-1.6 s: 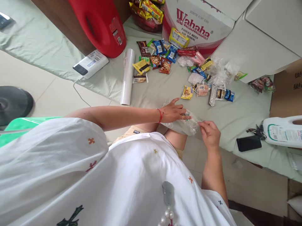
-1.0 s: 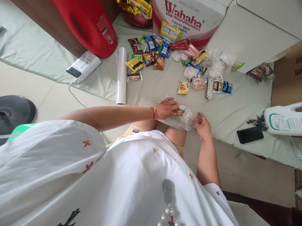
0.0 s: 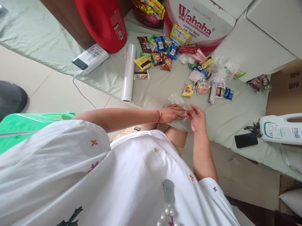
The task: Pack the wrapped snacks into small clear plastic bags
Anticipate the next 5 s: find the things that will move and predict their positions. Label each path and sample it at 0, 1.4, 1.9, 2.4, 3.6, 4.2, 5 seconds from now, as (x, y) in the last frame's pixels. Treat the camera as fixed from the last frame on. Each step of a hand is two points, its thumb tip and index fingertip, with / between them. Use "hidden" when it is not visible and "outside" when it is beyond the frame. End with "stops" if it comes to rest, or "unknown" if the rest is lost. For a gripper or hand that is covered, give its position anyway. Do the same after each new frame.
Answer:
snack bundle in clear plastic: (183, 109) (188, 111) (184, 113) (190, 109) (268, 84) hidden hidden
translucent red bowl: (149, 19) (149, 19) (149, 19) (149, 19) (149, 19) (149, 12) (151, 31)
bunch of assorted snack packets: (151, 8) (151, 8) (151, 8) (151, 8) (151, 8) outside (151, 20)
left hand: (178, 117)/(182, 121) (182, 119)/(188, 118) (172, 127)/(184, 125) (179, 110)/(179, 105) (154, 106)/(152, 108) (153, 25)/(154, 15) (152, 45)/(150, 45)
right hand: (190, 108)/(191, 106) (198, 110)/(197, 104) (184, 123)/(185, 109) (199, 110)/(196, 105) (265, 91)/(260, 93) (211, 108)/(213, 104) (211, 107)/(212, 104)

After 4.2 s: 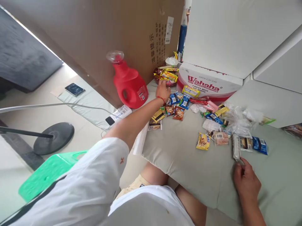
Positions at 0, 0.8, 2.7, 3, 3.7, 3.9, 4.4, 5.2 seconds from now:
translucent red bowl: (166, 80) (167, 94) outside outside outside stops
bunch of assorted snack packets: (166, 74) (167, 86) (190, 113) stops
clear plastic sheet: (252, 116) (252, 116) (252, 116) (252, 116) (276, 118) (220, 152) (210, 176) (208, 179)
left hand: (169, 88)/(170, 82) (167, 104)/(165, 103) (169, 153)/(171, 151) (168, 153)/(171, 151) (170, 155)/(171, 154) (195, 164)/(192, 165) (205, 171)/(200, 175) (199, 163)/(190, 167)
right hand: (239, 165)/(241, 157) (240, 164)/(240, 157) (294, 180)/(294, 173) outside (274, 121)/(269, 119) (222, 158)/(225, 157) (212, 182)/(213, 180) (222, 182)/(221, 181)

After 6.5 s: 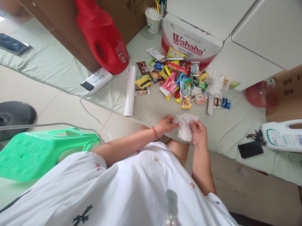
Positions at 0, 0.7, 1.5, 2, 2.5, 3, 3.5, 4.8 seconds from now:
clear plastic sheet: (185, 126) (181, 129) (185, 128) (183, 129) (181, 131) (180, 129) (178, 127) (175, 128)
left hand: (182, 127)/(175, 122) (179, 117)/(174, 119) (170, 112)/(166, 112) (180, 122)/(174, 119) (185, 122)/(180, 112) (177, 115)/(174, 121) (178, 113)/(174, 117) unknown
right hand: (191, 121)/(191, 123) (194, 124)/(193, 128) (209, 129)/(209, 132) (197, 123)/(200, 124) (191, 126)/(189, 125) (198, 131)/(198, 131) (194, 131)/(204, 120) (191, 127)/(182, 123)

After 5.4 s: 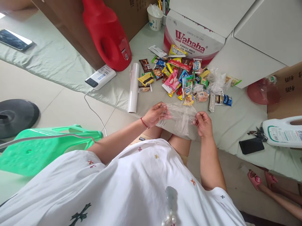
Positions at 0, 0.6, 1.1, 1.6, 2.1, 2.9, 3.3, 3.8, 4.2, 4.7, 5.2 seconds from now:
clear plastic sheet: (179, 119) (173, 121) (172, 119) (174, 122) (181, 110) (183, 117) (185, 119) (182, 119) (180, 122) stops
long red snack stick: (180, 65) (180, 65) (180, 65) (180, 65) (180, 65) (180, 65) (180, 65) (180, 65) (180, 65) (176, 47) (179, 43)
white snack packet: (176, 56) (176, 56) (176, 56) (176, 56) (176, 56) (176, 56) (176, 56) (176, 56) (176, 56) (173, 50) (178, 47)
left hand: (169, 107)/(166, 109) (171, 102)/(175, 104) (169, 100)/(173, 102) (178, 112)/(183, 108) (175, 94)/(174, 93) (167, 110)/(170, 108) (174, 113)/(179, 108) (170, 109)/(175, 104) (168, 109)/(173, 104) stops
right hand: (196, 113)/(197, 116) (198, 117)/(188, 109) (194, 122)/(194, 121) (209, 113)/(195, 100) (206, 99)/(209, 99) (196, 132)/(191, 132) (201, 144)/(196, 145) (164, 135)/(161, 135) (186, 81)/(184, 81) (177, 53)/(186, 54) (185, 51)/(191, 51)

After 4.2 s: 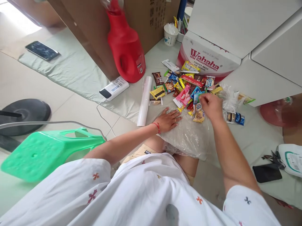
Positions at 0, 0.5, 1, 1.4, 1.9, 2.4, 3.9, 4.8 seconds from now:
long red snack stick: (192, 81) (190, 64) (194, 61) (192, 125) (189, 132) (188, 132) hidden (217, 138)
white snack packet: (190, 72) (187, 67) (192, 65) (187, 130) (187, 129) (187, 129) hidden (191, 133)
white snack packet: (178, 103) (178, 103) (178, 103) (178, 103) (178, 103) (178, 103) (187, 130) (188, 124)
pink snack packet: (183, 97) (183, 97) (183, 97) (183, 97) (183, 97) (181, 98) (180, 102) (180, 102)
left hand: (177, 124)/(182, 119) (177, 124)/(182, 119) (177, 124)/(182, 119) (177, 124)/(182, 119) (176, 122)/(181, 118) (176, 122)/(181, 118) (175, 125)/(181, 119) (188, 128)/(184, 121)
right hand: (199, 98)/(196, 98) (190, 70)/(199, 71) (199, 68)/(205, 68) (195, 130)/(193, 128) (193, 132)/(192, 124) (182, 97)/(183, 91) (200, 131)/(192, 123) (225, 145)/(223, 140)

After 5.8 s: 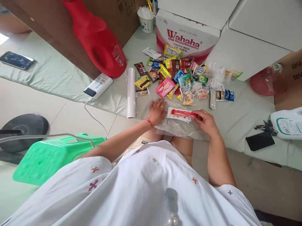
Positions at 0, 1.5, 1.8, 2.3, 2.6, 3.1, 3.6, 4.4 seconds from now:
clear plastic sheet: (182, 123) (179, 123) (179, 123) (180, 122) (177, 120) (179, 119) (179, 119) (184, 116)
long red snack stick: (184, 114) (176, 114) (176, 114) (176, 113) (174, 112) (173, 113) (174, 113) (184, 115)
white snack packet: (179, 117) (179, 117) (179, 117) (177, 116) (176, 115) (172, 116) (172, 116) (184, 117)
left hand: (166, 110)/(168, 103) (160, 130)/(167, 121) (165, 125)/(166, 122) (163, 113)/(162, 117) (159, 110)/(159, 107) (157, 107)/(157, 107) (165, 111)/(162, 113) (178, 118)/(179, 113)
right hand: (194, 118)/(191, 113) (183, 136)/(180, 132) (186, 113)/(183, 112) (182, 109)/(183, 108) (184, 110)/(180, 104) (173, 118)/(167, 112) (173, 118)/(167, 113) (190, 121)/(194, 112)

